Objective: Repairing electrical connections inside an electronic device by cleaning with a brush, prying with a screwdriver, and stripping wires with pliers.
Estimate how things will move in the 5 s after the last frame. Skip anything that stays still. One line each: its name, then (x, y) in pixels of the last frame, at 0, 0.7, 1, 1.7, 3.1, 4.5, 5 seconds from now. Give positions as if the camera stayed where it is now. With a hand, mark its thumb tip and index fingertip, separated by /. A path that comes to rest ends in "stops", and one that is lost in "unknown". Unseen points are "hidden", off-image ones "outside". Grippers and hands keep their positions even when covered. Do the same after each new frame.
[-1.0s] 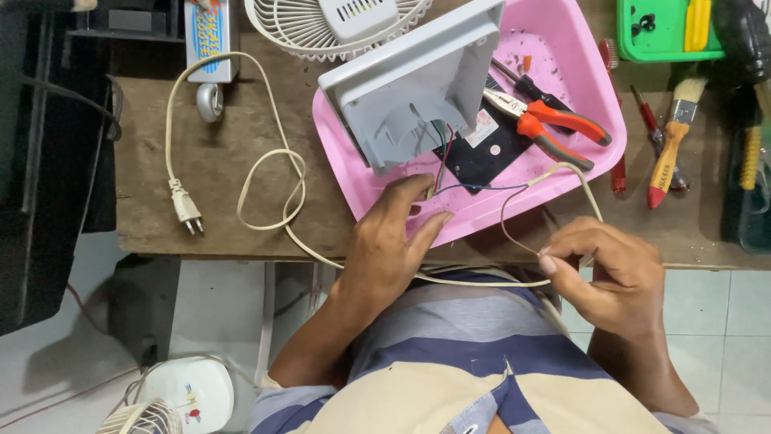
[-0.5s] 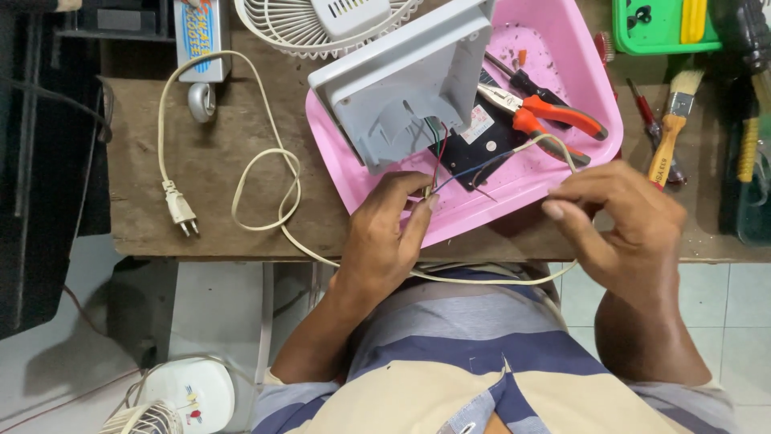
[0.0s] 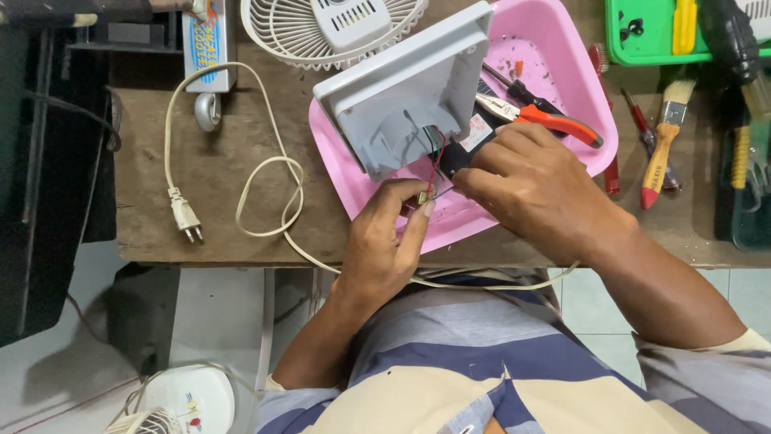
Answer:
cream power cord with plug: (320, 264) (320, 264) (320, 264) (316, 263) (298, 253) (330, 258) (339, 254)
left hand: (427, 205)/(426, 189) (426, 204)/(421, 189) (422, 201)/(420, 185) (422, 200)/(421, 184) (376, 205)/(362, 241) (326, 312)/(317, 300) (390, 186)/(378, 184)
right hand: (466, 182)/(464, 181) (499, 173)/(501, 170) (495, 179)/(517, 179) (456, 159)/(460, 161) (486, 141)/(500, 155) (530, 145)/(532, 148) (525, 151)/(530, 157)

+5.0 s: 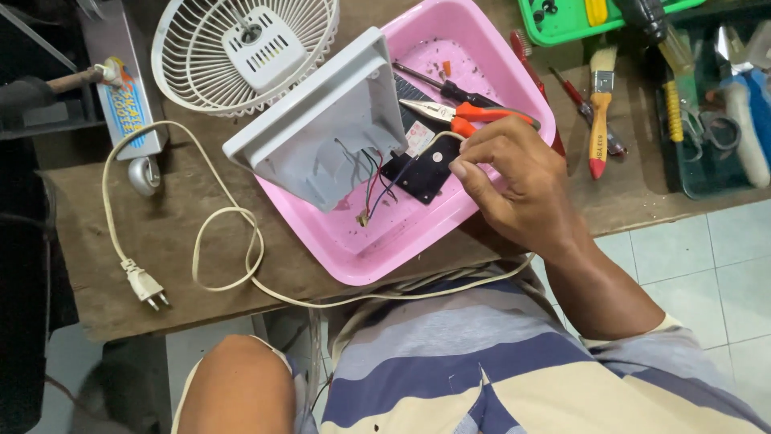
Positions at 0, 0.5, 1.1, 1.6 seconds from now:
cream power cord with plug: (295, 303) (295, 304) (277, 310) (275, 316)
left hand: (329, 225)/(317, 226) (349, 250)/(334, 253) (376, 242)/(356, 216) (356, 229)/(352, 209)
right hand: (456, 161)/(463, 165) (430, 174)/(429, 173) (420, 176)/(416, 175) (423, 185)/(410, 182)

